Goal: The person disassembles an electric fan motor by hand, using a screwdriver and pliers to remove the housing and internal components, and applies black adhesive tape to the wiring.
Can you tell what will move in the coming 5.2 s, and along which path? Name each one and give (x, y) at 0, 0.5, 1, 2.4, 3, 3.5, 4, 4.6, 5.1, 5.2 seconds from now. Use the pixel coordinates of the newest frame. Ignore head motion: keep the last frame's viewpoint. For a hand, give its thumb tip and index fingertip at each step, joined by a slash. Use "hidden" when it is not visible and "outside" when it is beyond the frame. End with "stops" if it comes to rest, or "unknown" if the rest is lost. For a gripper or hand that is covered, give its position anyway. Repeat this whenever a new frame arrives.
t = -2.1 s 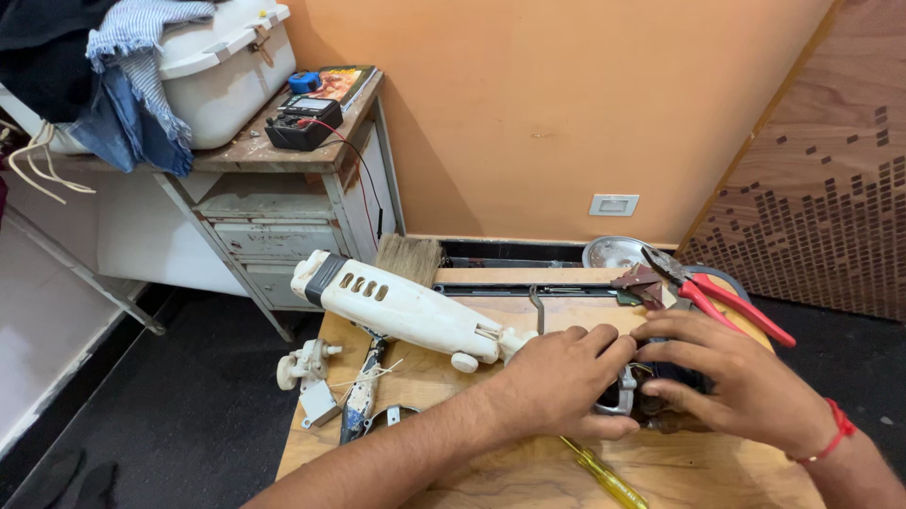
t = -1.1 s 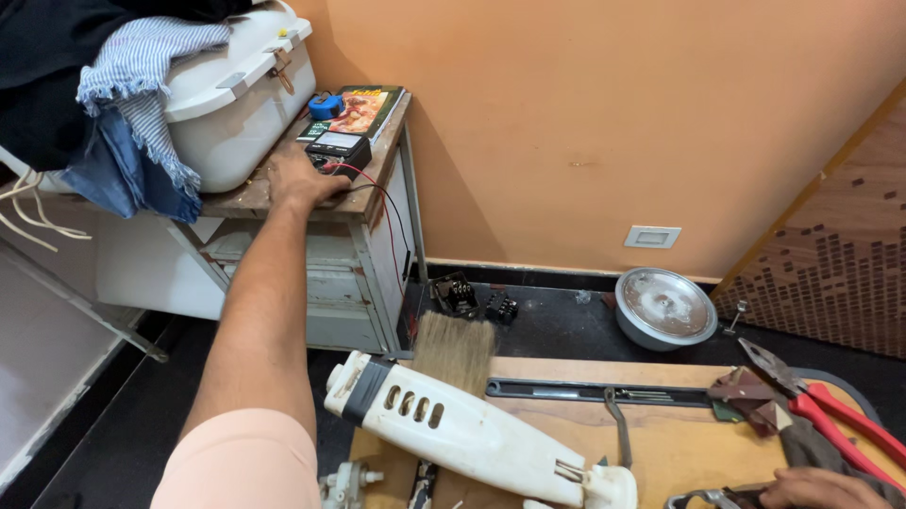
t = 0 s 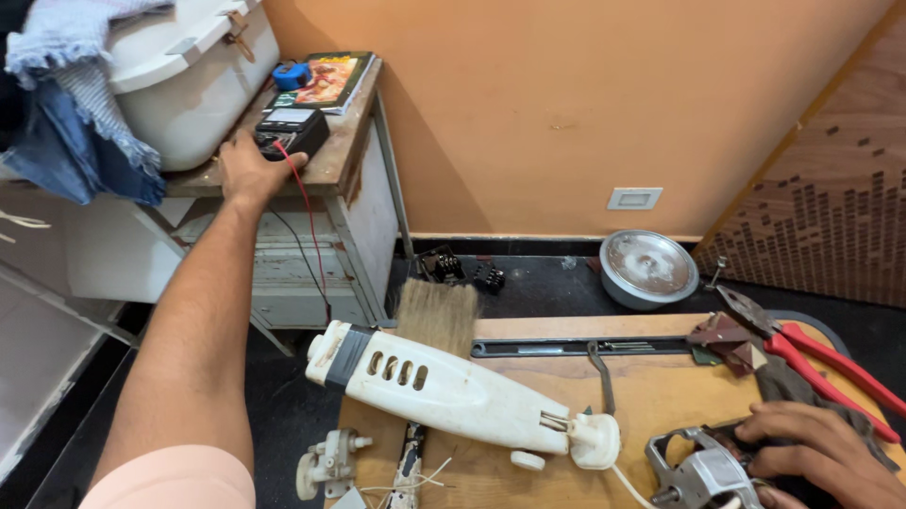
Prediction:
black multimeter with leads: (290, 134) (307, 127) (358, 193) stops
black fan motor with rotor: (750, 455) (758, 470) (795, 481) (763, 460) (763, 479) (771, 488) stops
round metal motor end cover: (701, 474) (701, 474) (721, 482) (673, 435) hidden hidden hidden (657, 449) stops
dark grey rag: (807, 393) (807, 393) (807, 393) (834, 446) (879, 472) outside outside stops
left hand: (305, 162)/(247, 134) (331, 140)/(299, 96) outside/(742, 467) (750, 492)/(714, 447) (732, 494)/(700, 446) (737, 506)/(716, 448) outside/(732, 435) outside/(738, 460) outside/(727, 453) outside/(721, 454)
right hand: (759, 490)/(757, 465) outside/(761, 449) outside/(762, 404) (822, 491)/(795, 434) outside outside outside outside outside outside

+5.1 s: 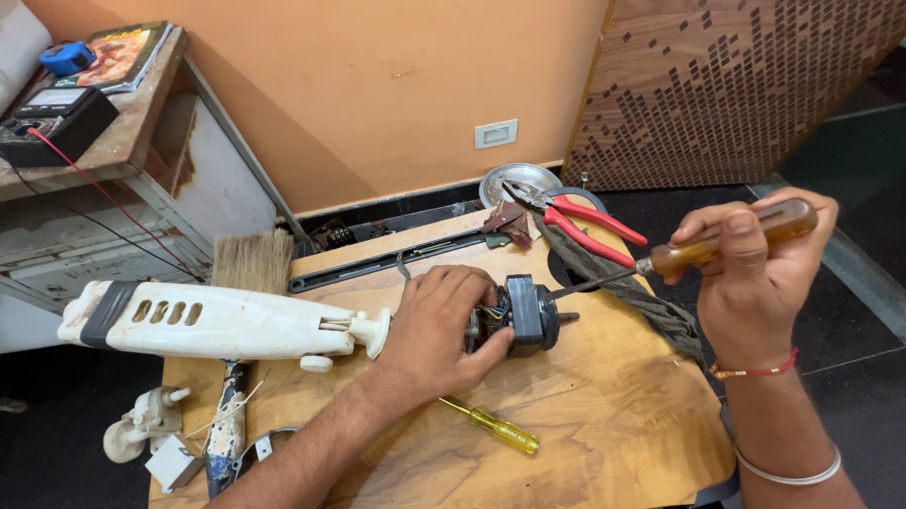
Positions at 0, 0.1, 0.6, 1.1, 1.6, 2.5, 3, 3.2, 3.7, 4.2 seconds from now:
round metal motor end cover: (471, 327) (470, 327) hidden hidden hidden hidden hidden hidden (458, 329) (455, 309)
brown-handled screwdriver: (682, 256) (680, 257) (674, 265) (660, 231) (650, 230) (571, 190) (581, 187) (615, 193) (585, 190) (535, 248)
left hand: (507, 339)/(489, 297) (516, 347)/(486, 300) (520, 360)/(486, 299) (539, 361)/(509, 275) (541, 360)/(509, 275) (539, 359)/(511, 276) (523, 375)/(513, 271) (517, 377)/(518, 264) (473, 378)/(468, 269) (478, 351)/(453, 264)
right hand: (741, 215)/(758, 215) (732, 217)/(754, 219) (723, 230)/(748, 224) (721, 177)/(729, 175) (710, 190)/(715, 178) (536, 227)/(538, 193) (552, 256)/(554, 241) (556, 252)/(571, 250) (547, 247)/(554, 241) (531, 326)/(528, 271)

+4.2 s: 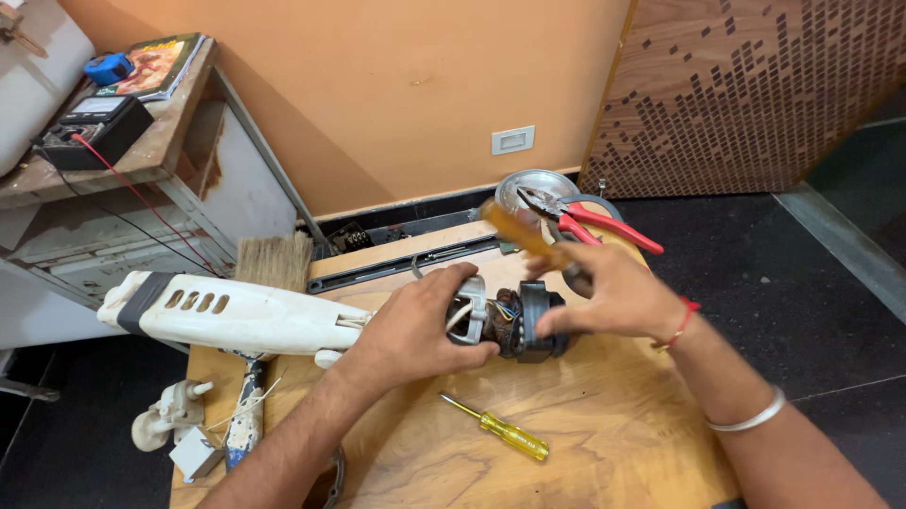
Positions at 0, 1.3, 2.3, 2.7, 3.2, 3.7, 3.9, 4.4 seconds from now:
round metal motor end cover: (469, 311) (464, 323) (465, 326) (470, 325) (463, 324) (471, 327) (468, 326) (461, 329)
brown-handled screwdriver: (549, 253) (568, 286) (566, 289) (568, 288) (571, 287) (577, 288) (579, 285) (594, 281)
left hand: (490, 353)/(468, 267) (425, 334)/(422, 328) (431, 337)/(424, 334) (434, 339)/(430, 331) (483, 381)/(461, 280) (490, 373)/(484, 277) (485, 368)/(482, 279) (472, 365)/(476, 284)
right hand: (543, 330)/(542, 276) (558, 363)/(560, 273) (543, 367)/(551, 286) (544, 366)/(551, 279) (558, 370)/(556, 273) (580, 333)/(572, 287) (570, 327)/(567, 281) (571, 352)/(566, 276)

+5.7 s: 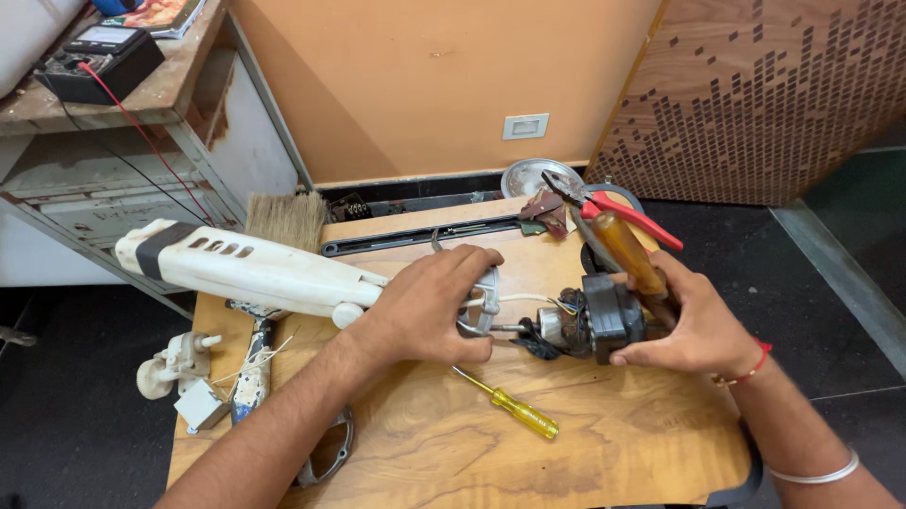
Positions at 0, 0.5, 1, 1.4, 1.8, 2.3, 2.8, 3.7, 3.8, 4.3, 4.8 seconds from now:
black fan motor with rotor: (597, 317) (607, 313) (586, 317) (579, 323) (581, 328) (577, 315) (577, 315) (572, 326) stops
round metal motor end cover: (480, 301) (494, 309) (490, 319) (488, 302) stops
white plastic fan body: (258, 270) (259, 275) (271, 307) stops
brown-handled screwdriver: (648, 283) (645, 244) (627, 252) (615, 258) (604, 267) (614, 282) (664, 324) (631, 318) stops
strip of black tape: (535, 341) (535, 341) (535, 341) (521, 352) (536, 371) (523, 353) (531, 359) (557, 378) (554, 381) (559, 383) (561, 385)
left hand: (481, 342)/(492, 259) (500, 365)/(513, 264) (496, 356)/(485, 294) (502, 364)/(486, 347) (500, 386)/(492, 374) (486, 377)/(486, 366) (494, 382)/(479, 375) (542, 388)/(514, 352) (538, 390)/(516, 337) (542, 396)/(515, 350) (543, 397)/(514, 348)
right hand: (615, 362)/(616, 263) (645, 337)/(614, 258) (626, 332)/(610, 270) (622, 344)/(599, 278) (627, 353)/(574, 257) (612, 338)/(601, 277) (659, 345)/(682, 301) (578, 389)/(568, 284) (581, 381)/(552, 290) (577, 357)/(546, 295) (578, 360)/(548, 297)

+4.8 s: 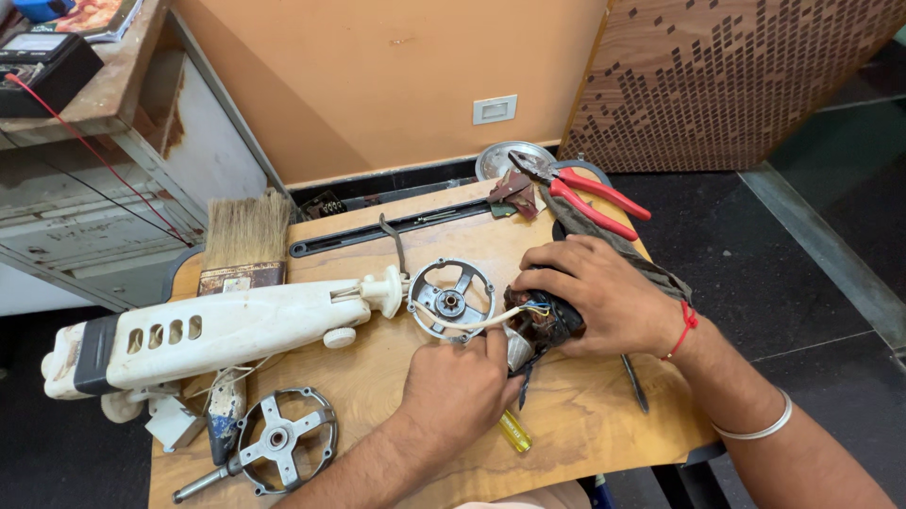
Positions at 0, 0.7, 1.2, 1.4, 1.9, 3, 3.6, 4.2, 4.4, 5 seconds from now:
black fan motor with rotor: (546, 314) (548, 297) (550, 294) (552, 288) (549, 292) stops
strip of black tape: (525, 379) (507, 367) (512, 361) (514, 359) (516, 357) (523, 359) (520, 363) (501, 375) (501, 370) (498, 380)
left hand: (519, 386)/(488, 340) (491, 377)/(470, 376) (499, 379)/(481, 356) (500, 381)/(492, 362) (498, 371)/(484, 370) (511, 357)/(501, 360) (504, 358)/(497, 365) (491, 371)/(491, 382) (492, 383)/(489, 382) (490, 411)/(491, 385)
right hand: (550, 346)/(515, 287) (530, 375)/(531, 359) (538, 368)/(542, 357) (540, 361)/(545, 353) (560, 363)/(568, 359) (499, 386)/(522, 339) (484, 400)/(516, 345) (481, 405)/(504, 367) (495, 389)/(522, 360) (510, 395)/(518, 363)

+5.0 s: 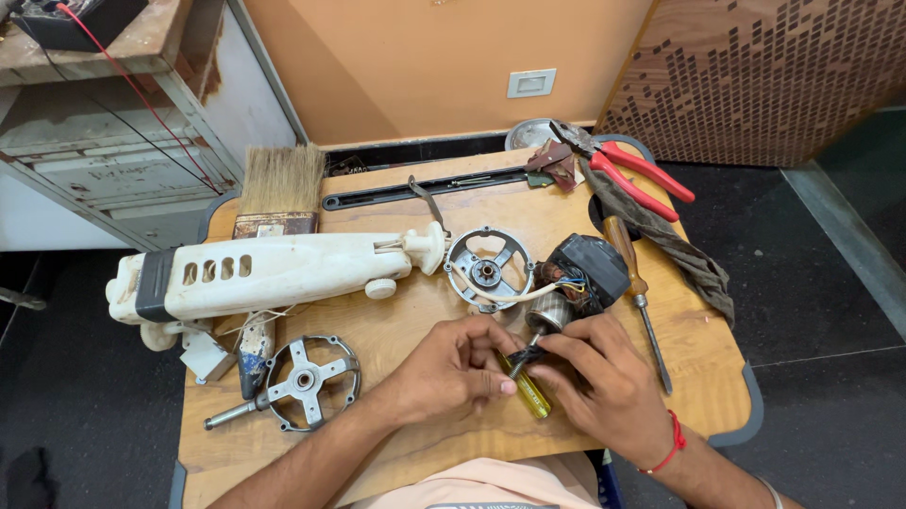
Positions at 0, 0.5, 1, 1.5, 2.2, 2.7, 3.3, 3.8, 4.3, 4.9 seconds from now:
strip of black tape: (525, 355) (522, 377) (520, 376) (517, 373) (513, 364) (512, 370) (519, 382) (524, 381) (526, 379) (535, 376)
left hand: (513, 385)/(516, 360) (515, 387)/(512, 378) (517, 351)/(515, 366) (532, 350)/(521, 365) (527, 347)/(523, 358) (531, 344)/(527, 356) (541, 351)/(525, 366) (531, 364)/(531, 372) (516, 391)/(521, 374) (519, 404)/(501, 394)
right hand: (536, 370)/(548, 340) (528, 388)/(540, 362) (511, 383)/(535, 368) (514, 380)/(531, 372) (512, 380)/(527, 373) (524, 387)/(514, 373) (524, 404)/(531, 397) (529, 394)/(537, 393) (530, 393)/(549, 380) (569, 364)/(541, 349)

